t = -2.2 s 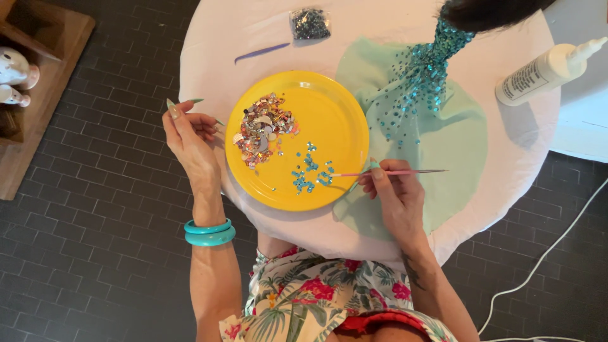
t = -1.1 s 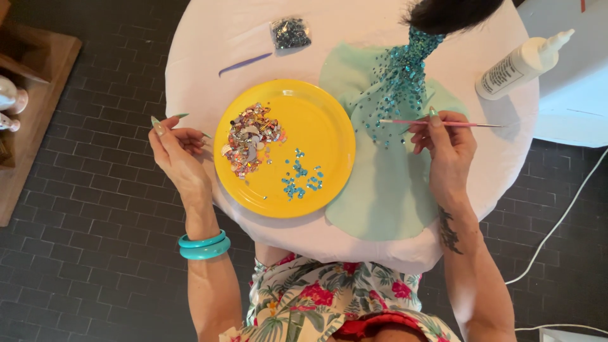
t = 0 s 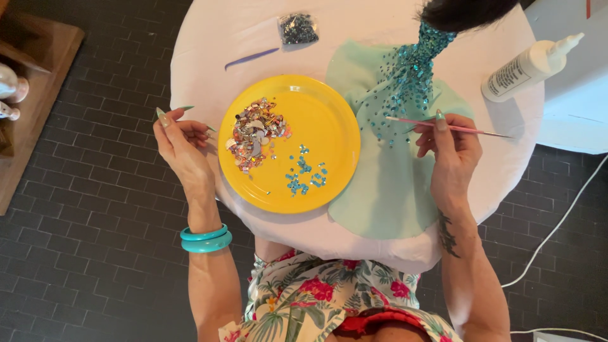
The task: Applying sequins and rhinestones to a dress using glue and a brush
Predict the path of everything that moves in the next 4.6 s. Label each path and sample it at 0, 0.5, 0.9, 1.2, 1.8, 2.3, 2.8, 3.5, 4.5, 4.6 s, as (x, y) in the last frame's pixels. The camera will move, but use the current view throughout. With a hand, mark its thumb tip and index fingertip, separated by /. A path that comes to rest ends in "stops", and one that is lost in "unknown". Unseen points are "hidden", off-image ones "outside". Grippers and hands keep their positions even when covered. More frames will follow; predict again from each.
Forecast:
thin pink brush: (448, 127) (450, 126) (446, 127) (446, 127) (448, 125) (447, 126) (446, 126) (441, 128) (411, 156) (386, 162)
right hand: (440, 118)/(434, 121) (444, 117)/(439, 120) (439, 118)/(434, 121) (439, 118)/(433, 121) (440, 116)/(434, 119) (438, 117)/(433, 120) (439, 117)/(433, 120) (432, 119)/(428, 123) (400, 151)/(398, 152) (378, 157)/(376, 159)

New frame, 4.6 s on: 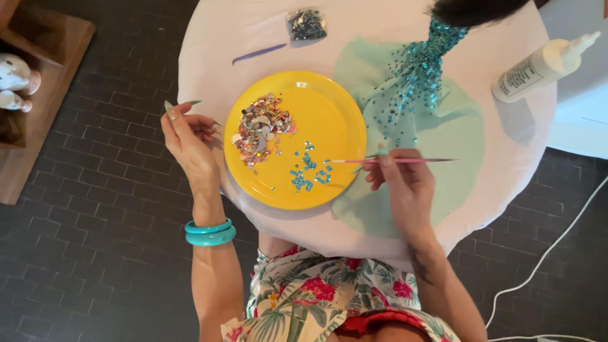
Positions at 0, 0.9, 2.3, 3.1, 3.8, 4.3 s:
thin pink brush: (393, 161) (397, 160) (464, 114) (426, 141) (382, 158) (442, 128)
right hand: (385, 155)/(383, 157) (393, 150)/(389, 158) (462, 103)/(456, 107) (415, 135)/(414, 138) (367, 154)/(368, 159) (444, 119)/(439, 125)

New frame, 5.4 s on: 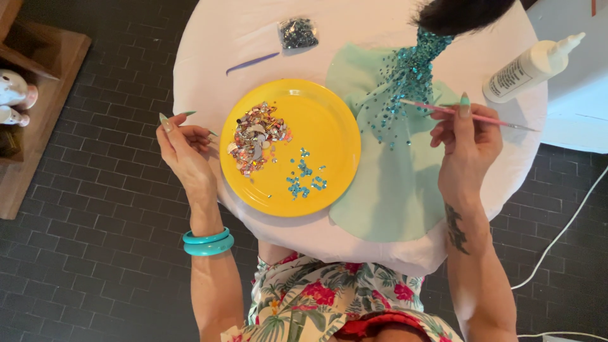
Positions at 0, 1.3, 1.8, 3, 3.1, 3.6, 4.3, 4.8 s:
thin pink brush: (467, 116) (383, 164) (464, 116) (400, 181) (391, 181) (376, 173) (352, 176) (392, 170)
right hand: (465, 104)/(460, 109) (377, 158)/(374, 164) (460, 106)/(455, 114) (392, 178)/(391, 171) (384, 177)/(382, 173) (362, 171)/(362, 166) (340, 176)/(341, 175) (380, 165)/(379, 166)

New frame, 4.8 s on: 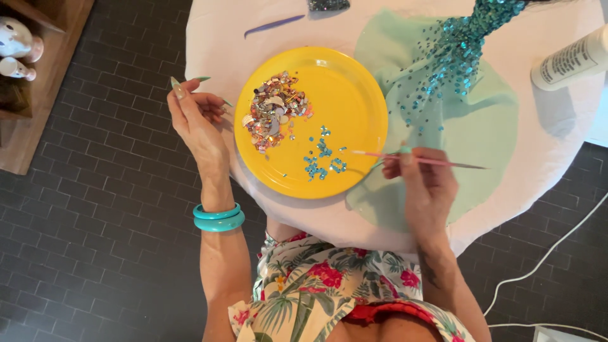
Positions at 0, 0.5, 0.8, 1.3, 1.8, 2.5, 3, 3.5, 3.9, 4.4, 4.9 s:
thin pink brush: (419, 160) (506, 124) (518, 108) (500, 109) (498, 109) (491, 111) (497, 120) (361, 151) (363, 148) (364, 149) (358, 145)
right hand: (406, 153)/(404, 153) (500, 112)/(497, 118) (515, 96)/(510, 102) (493, 98)/(490, 104) (490, 97)/(486, 103) (485, 102)/(483, 106) (488, 109)/(483, 114) (346, 148)/(348, 151) (350, 144)/(349, 148) (357, 145)/(354, 149) (347, 143)/(347, 146)

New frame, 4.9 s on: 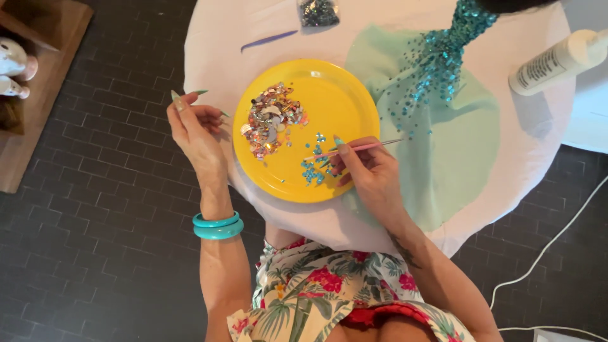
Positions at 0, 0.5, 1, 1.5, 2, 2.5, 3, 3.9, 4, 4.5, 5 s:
thin pink brush: (353, 149) (353, 153) (358, 151) (465, 126) (486, 117) (484, 116) (481, 116) (506, 126) (468, 128) (372, 131) (417, 131)
right hand: (342, 147)/(342, 151) (341, 151)/(341, 155) (351, 147)/(350, 152) (456, 113)/(453, 122) (480, 105)/(471, 114) (478, 104)/(469, 114) (475, 104)/(466, 112) (506, 117)/(497, 115) (468, 125)/(467, 122) (361, 128)/(362, 132) (406, 124)/(403, 131)

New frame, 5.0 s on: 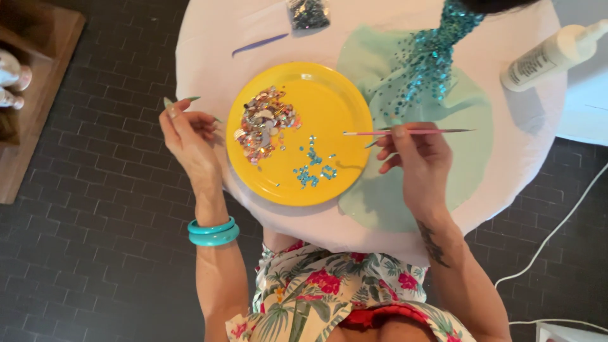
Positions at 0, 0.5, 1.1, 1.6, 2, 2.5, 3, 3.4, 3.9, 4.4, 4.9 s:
thin pink brush: (409, 132) (491, 108) (482, 108) (488, 108) (397, 137) (363, 139) (403, 142) (488, 127) (484, 123) (492, 136) (351, 140)
left hand: (170, 109)/(187, 102) (172, 108)/(191, 103) (170, 108)/(187, 103) (170, 108)/(186, 102) (171, 80)/(181, 77) (177, 64)/(195, 64) (174, 67)/(201, 70) (191, 67)/(194, 69) (171, 65)/(201, 69) (173, 70)/(187, 67) (178, 66)/(196, 67)
right hand: (397, 125)/(395, 132) (483, 97)/(477, 106) (475, 97)/(471, 104) (485, 98)/(479, 106) (389, 130)/(386, 138) (351, 138)/(352, 141) (396, 137)/(393, 144) (480, 117)/(475, 123) (473, 113)/(469, 120) (482, 123)/(475, 131) (340, 139)/(343, 142)

